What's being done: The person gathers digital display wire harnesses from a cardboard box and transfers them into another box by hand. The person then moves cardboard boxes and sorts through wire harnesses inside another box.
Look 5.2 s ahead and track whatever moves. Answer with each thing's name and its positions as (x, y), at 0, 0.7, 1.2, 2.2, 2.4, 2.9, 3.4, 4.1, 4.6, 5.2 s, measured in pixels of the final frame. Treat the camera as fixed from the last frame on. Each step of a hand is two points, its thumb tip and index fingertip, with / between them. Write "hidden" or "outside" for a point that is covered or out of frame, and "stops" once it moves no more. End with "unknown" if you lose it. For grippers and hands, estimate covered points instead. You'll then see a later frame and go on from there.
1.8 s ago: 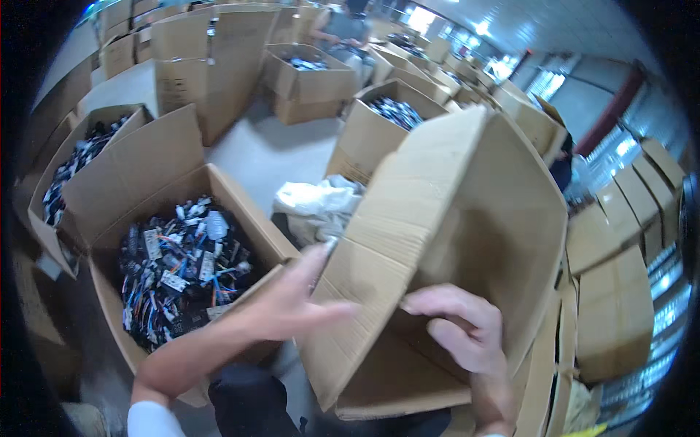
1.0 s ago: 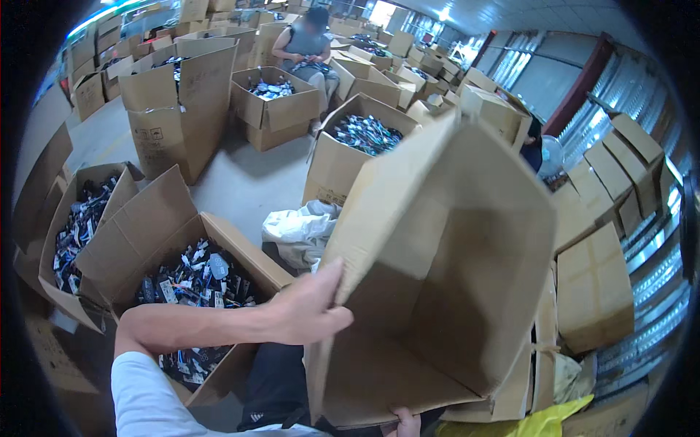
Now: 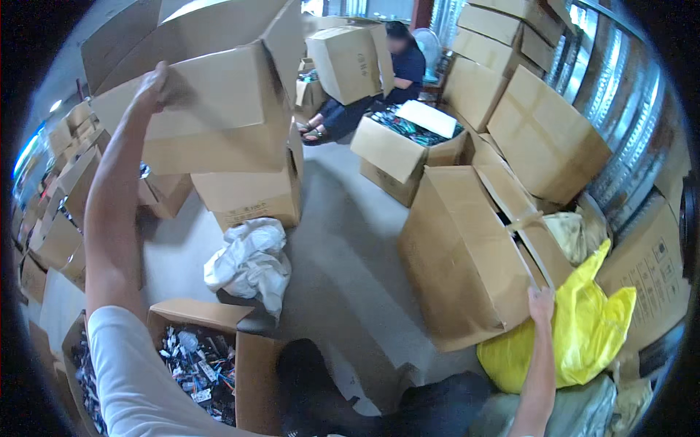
large empty cardboard box: (202, 93) (225, 106) (225, 106) (225, 106) (225, 106) (225, 106) (225, 106) (225, 106) (225, 106) hidden
taped cardboard box of black display harnesses: (476, 251) (474, 249) (473, 247) (445, 264) (447, 264) (444, 271) (442, 265) (437, 271) stops
bunch of digital display wire harnesses: hidden hidden hidden hidden hidden hidden hidden (429, 242) (435, 211) (360, 224)
left hand: (166, 57)/(167, 75) (400, 258)/(411, 229) (430, 235)/(436, 231) (432, 317)/(418, 304) (403, 244)/(414, 208) (360, 242)/(363, 235) (363, 238)/(365, 232) (368, 247)/(373, 235) (369, 243)/(358, 229) (354, 184)/(362, 179)
right hand: (531, 285)/(539, 286) (464, 293)/(475, 280) (463, 292)/(463, 287) (492, 355)/(489, 348) (495, 325)/(492, 322) (565, 290)/(571, 294) (525, 285)/(533, 274) (432, 244)/(429, 241) (470, 190)/(461, 184) (438, 237)/(430, 229)

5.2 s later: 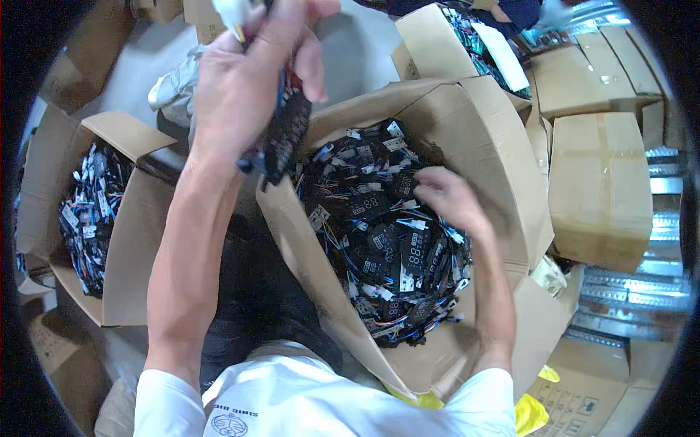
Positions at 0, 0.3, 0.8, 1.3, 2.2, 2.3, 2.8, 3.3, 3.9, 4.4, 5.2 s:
bunch of digital display wire harnesses: (273, 93) (274, 107) (297, 97) (320, 106) (251, 107) (265, 106) (314, 128) (268, 122) (321, 123) (270, 125) (312, 129)
left hand: (300, 5)/(338, 14) (314, 47)/(332, 48) (341, 58)/(349, 64) (371, 69)/(384, 71) (274, 24)/(278, 39) (295, 32)/(294, 42) (357, 60)/(352, 61) (289, 32)/(286, 37) (353, 76)/(354, 66) (303, 36)/(302, 42) (364, 87)/(355, 71)
right hand: (423, 194)/(422, 176) (388, 180)/(380, 156) (436, 151)/(440, 152) (459, 114)/(461, 108) (380, 150)/(383, 147) (417, 126)/(416, 127) (369, 83)/(355, 68) (397, 163)/(394, 154) (453, 119)/(449, 108) (378, 193)/(372, 153) (482, 135)/(477, 120)

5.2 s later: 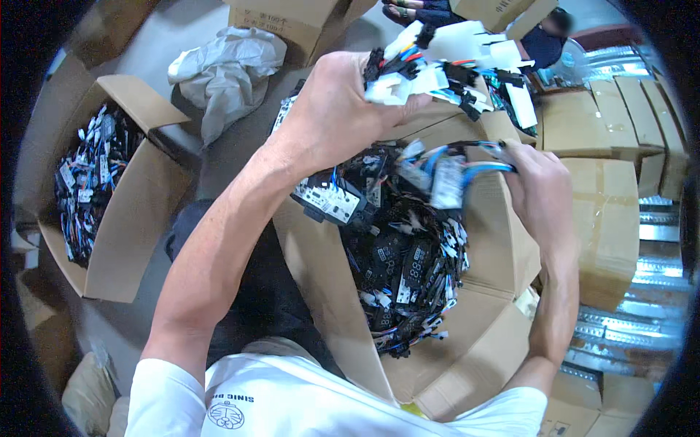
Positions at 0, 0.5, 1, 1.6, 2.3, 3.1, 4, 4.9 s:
bunch of digital display wire harnesses: (361, 137) (350, 126) (284, 83) (288, 89) (193, 187) (64, 240) (97, 180) (95, 191)
left hand: (418, 109)/(410, 93) (397, 71)/(397, 78) (317, 15)/(322, 33) (339, 33)/(331, 42) (254, 201)/(234, 121) (57, 239)/(45, 213) (121, 190)/(114, 175) (83, 200)/(79, 198)
right hand: (502, 169)/(500, 155) (484, 103)/(494, 80) (409, 204)/(408, 190) (372, 162)/(379, 155) (432, 236)/(441, 228) (270, 187)/(280, 131) (302, 223)/(315, 173) (292, 224)/(303, 171)

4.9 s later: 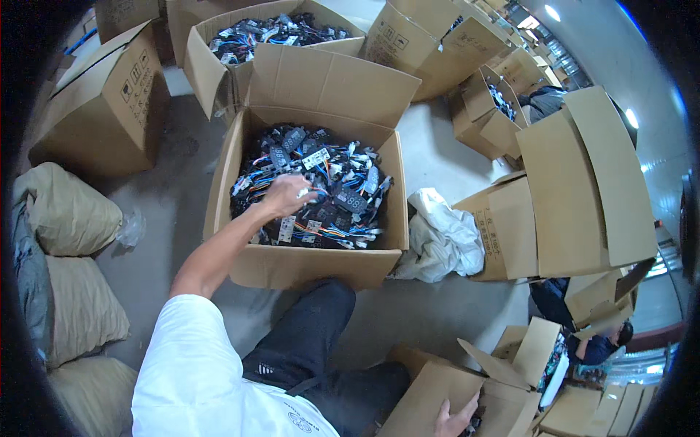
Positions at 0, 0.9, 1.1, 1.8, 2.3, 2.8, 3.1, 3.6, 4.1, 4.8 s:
left hand: (309, 196)/(303, 184) (231, 213)/(225, 214) (231, 215)/(226, 215) (228, 194)/(223, 195) (227, 196)/(222, 195) (228, 196)/(221, 195) stops
right hand: (450, 403)/(481, 391) (450, 403)/(480, 393) (452, 403)/(483, 395) (457, 396)/(463, 392) (453, 395)/(462, 394) (455, 395)/(463, 395) (458, 396)/(471, 395) (458, 392)/(472, 397) (454, 396)/(469, 399) (462, 395)/(472, 403)

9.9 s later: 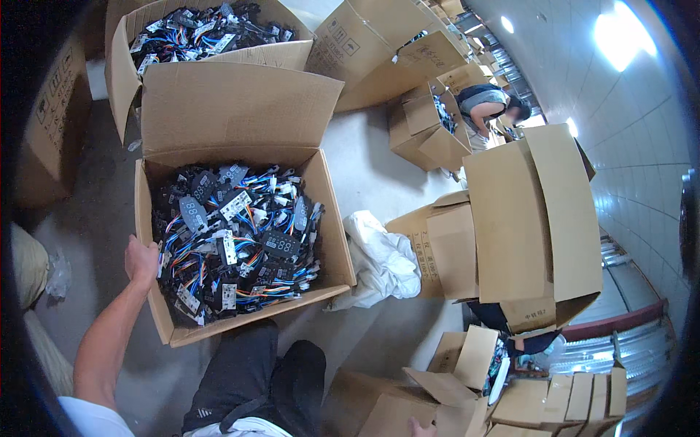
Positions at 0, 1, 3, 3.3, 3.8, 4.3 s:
left hand: (149, 246)/(134, 239) (148, 246)/(137, 241) (144, 225)/(136, 223) (144, 222)/(138, 221) (142, 267)/(130, 256) (158, 278)/(149, 270)
right hand: (412, 421)/(431, 419) (413, 420)/(416, 423) (405, 419)/(405, 425) (407, 419)/(406, 422) stops

